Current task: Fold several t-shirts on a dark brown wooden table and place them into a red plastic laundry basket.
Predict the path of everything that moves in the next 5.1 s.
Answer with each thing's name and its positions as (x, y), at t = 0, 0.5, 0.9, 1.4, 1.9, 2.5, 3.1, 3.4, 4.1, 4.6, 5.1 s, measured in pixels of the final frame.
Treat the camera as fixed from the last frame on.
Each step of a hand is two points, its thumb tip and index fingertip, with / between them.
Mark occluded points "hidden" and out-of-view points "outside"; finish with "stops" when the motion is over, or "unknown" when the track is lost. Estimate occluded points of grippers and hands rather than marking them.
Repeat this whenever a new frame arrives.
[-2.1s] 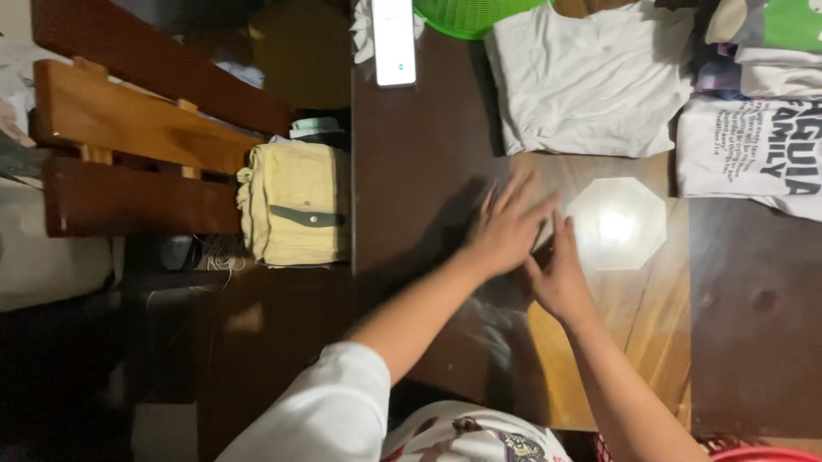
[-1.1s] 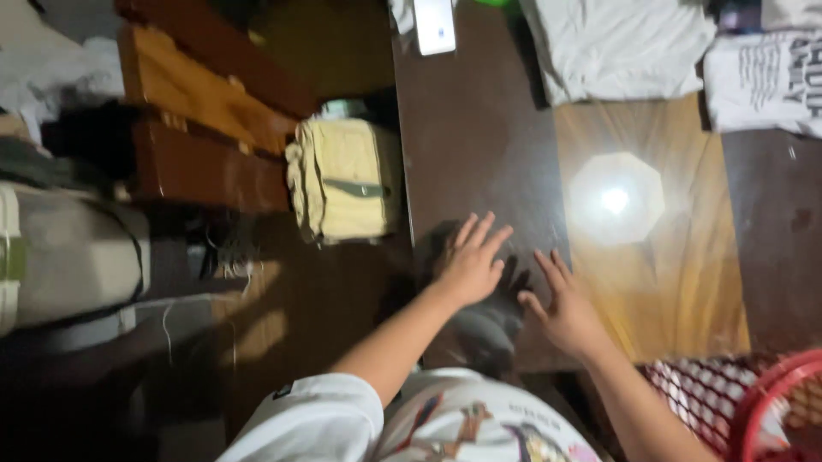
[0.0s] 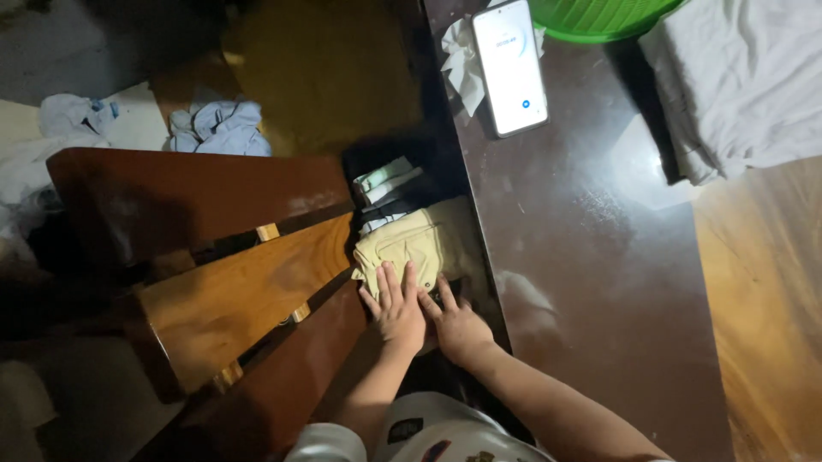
folded clothes stack topped with yellow shorts: (414, 257) (414, 257) (414, 257) (413, 310) (381, 260) (379, 270) (509, 289) stops
left hand: (418, 291)/(410, 262) (448, 318)/(431, 263) (432, 281)/(419, 229) (389, 368)/(370, 352) (390, 338)/(389, 318) (397, 343)/(410, 334) (535, 431)/(537, 408) outside outside outside outside
right hand: (440, 325)/(422, 287) (501, 397)/(516, 332) (461, 418)/(464, 354) (410, 360)/(414, 322) (358, 304)/(358, 278) (372, 329)/(369, 294) outside/(579, 457) outside outside outside outside

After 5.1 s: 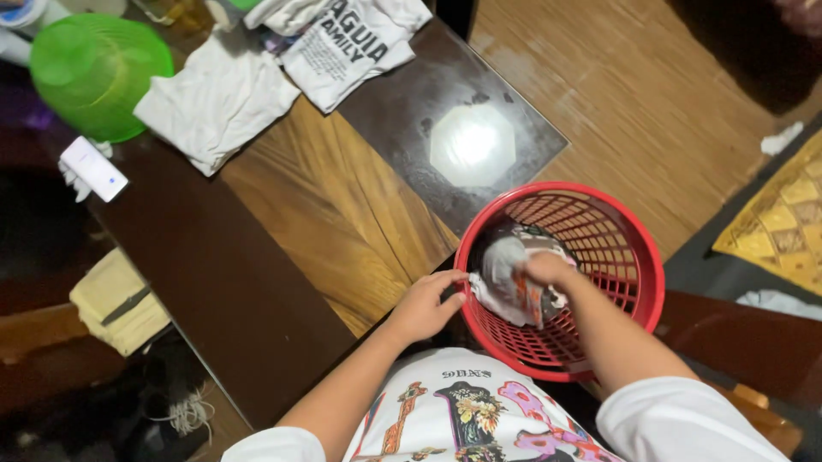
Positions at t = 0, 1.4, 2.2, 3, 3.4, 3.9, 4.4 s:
grey t-shirt with orange print: (510, 276) outside outside outside outside outside outside
left hand: (465, 298)/(466, 277) outside outside outside outside outside outside
right hand: (521, 271)/(528, 271) outside outside outside outside outside outside

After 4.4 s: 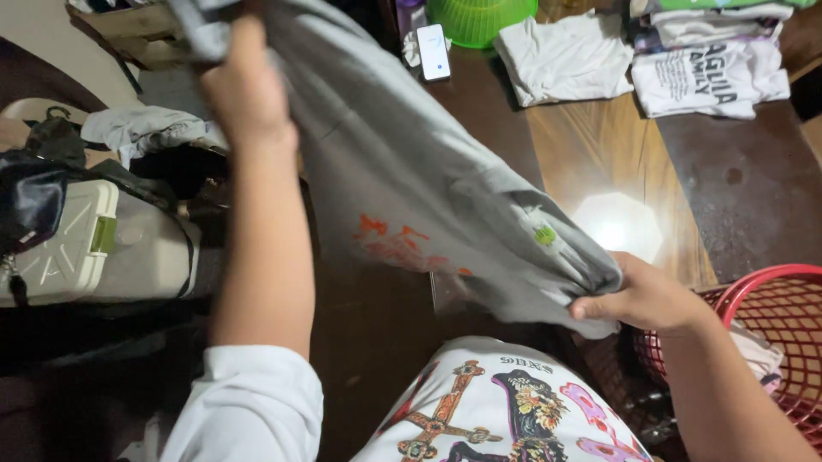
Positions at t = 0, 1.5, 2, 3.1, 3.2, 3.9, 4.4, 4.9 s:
grey t-shirt with orange print: (417, 193) (513, 227) (521, 221) (520, 218) (515, 220) (514, 216) (511, 224) (512, 203)
left hand: (243, 23)/(259, 26) (425, 275)/(394, 253) (415, 181)/(409, 153) (394, 203)/(378, 211) (389, 208)/(364, 218) (366, 175)/(355, 176) (386, 180)/(381, 178) (371, 171)/(367, 172)
right hand: (574, 319)/(557, 284) (595, 309)/(574, 260) (578, 133)/(605, 118) (626, 103)/(624, 102) (624, 108)/(623, 107) (623, 97)/(615, 97) (617, 105)/(609, 95) (671, 110)/(666, 114)

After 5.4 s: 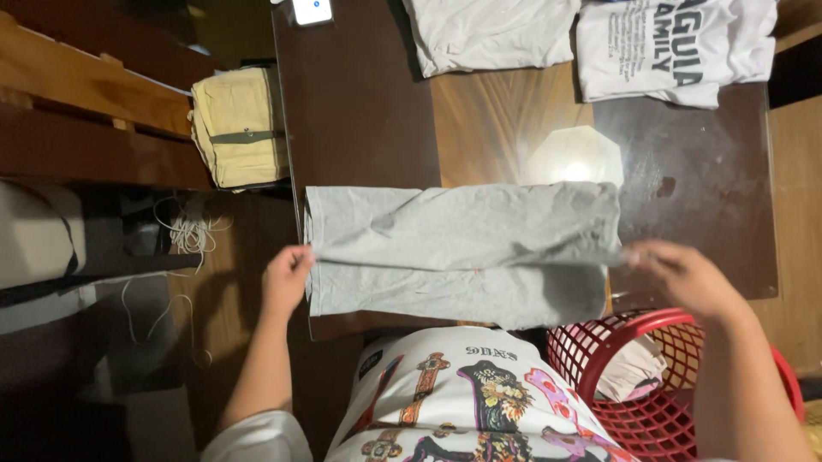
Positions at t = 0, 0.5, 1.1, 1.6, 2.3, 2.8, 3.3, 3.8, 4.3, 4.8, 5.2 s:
grey t-shirt with orange print: (462, 253) (457, 253) (473, 265) (468, 256) (438, 266) (433, 278) (438, 253) (429, 254) (432, 240) (413, 237) (465, 236)
left hand: (313, 258)/(309, 254) (314, 231)/(309, 227) (342, 265)/(337, 243) (346, 288)/(308, 275) (310, 300)/(292, 285) (292, 298)/(295, 293) (287, 217)/(289, 223) (312, 237)/(279, 199) (295, 217)/(295, 221) (275, 233)/(279, 216) (417, 234)/(412, 204)
right hand: (637, 262)/(626, 257) (585, 201)/(611, 172) (609, 216)/(622, 189) (578, 291)/(616, 281) (518, 353)/(520, 339) (544, 379)/(534, 372) (585, 264)/(583, 249) (544, 287)/(593, 261) (503, 257)/(528, 226) (390, 240)/(397, 207) (468, 211)/(444, 200)

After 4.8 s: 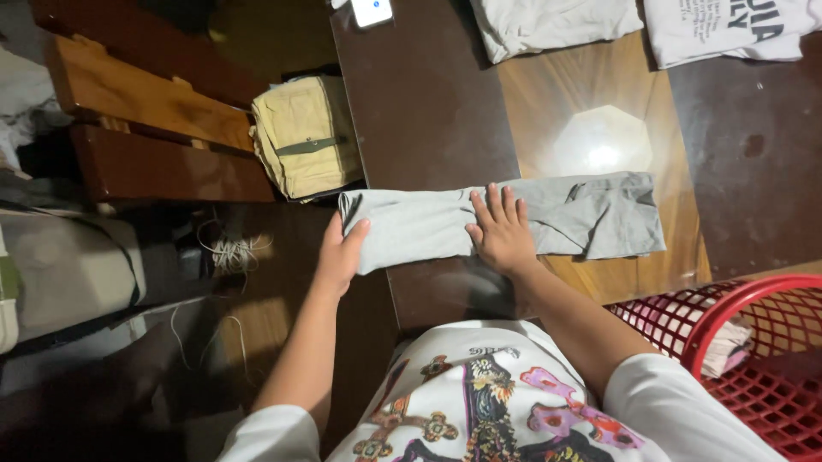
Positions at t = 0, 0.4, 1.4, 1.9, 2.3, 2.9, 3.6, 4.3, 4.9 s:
grey t-shirt with orange print: (501, 221) (579, 212) (681, 217) (563, 209) (468, 146) (459, 12) stops
cream t-shirt with blue crown print: (726, 349) (726, 349) (726, 349) (726, 349) (726, 349) (726, 349) (686, 319) outside (821, 428)
left hand: (365, 221)/(364, 204) (527, 211)/(520, 181) (633, 269)/(663, 252) (490, 256)/(457, 239) (407, 178)/(392, 163) (508, 241)/(505, 206) (730, 329)/(743, 302) (766, 320)/(779, 279) (551, 286)/(551, 272)
right hand: (468, 227)/(475, 193) (570, 188)/(535, 181) (728, 203)/(629, 203) (602, 183)/(592, 179) (521, 134)/(520, 117) (574, 223)/(576, 208) (692, 319)/(715, 329) (810, 267)/(802, 277) outside

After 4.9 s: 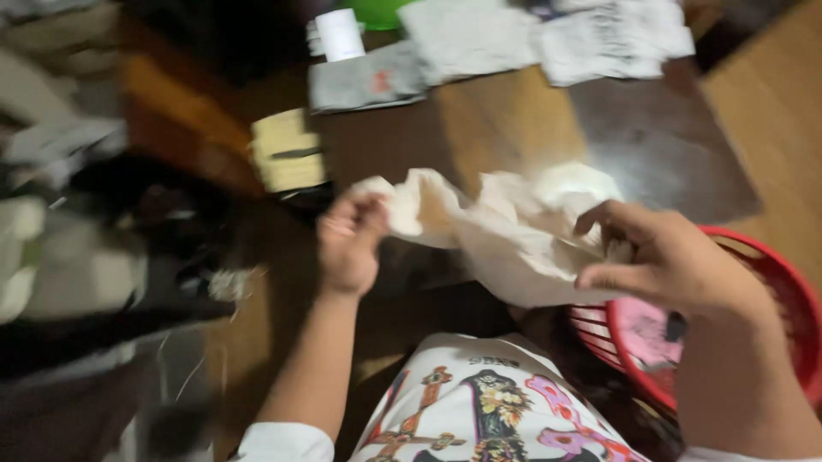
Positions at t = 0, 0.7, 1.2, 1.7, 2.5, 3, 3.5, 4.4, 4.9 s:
cream t-shirt with blue crown print: (501, 237) (193, 300) (349, 197) (390, 116) (414, 219) (425, 216) (430, 204) (473, 173) (466, 159)
left hand: (381, 212)/(380, 202) outside (74, 95)/(44, 74) (133, 143)/(134, 143) (289, 302)/(282, 296) (337, 204)/(322, 189) (340, 188)/(331, 167) (466, 136)/(464, 110) (476, 129)/(467, 124)
right hand: (577, 267)/(579, 228) (490, 242)/(487, 214) (616, 111)/(622, 80) (704, 180)/(701, 139) (505, 296)/(513, 278) (494, 247)/(508, 213) (530, 191)/(545, 172) (499, 131)/(492, 135) (513, 124)/(512, 128)

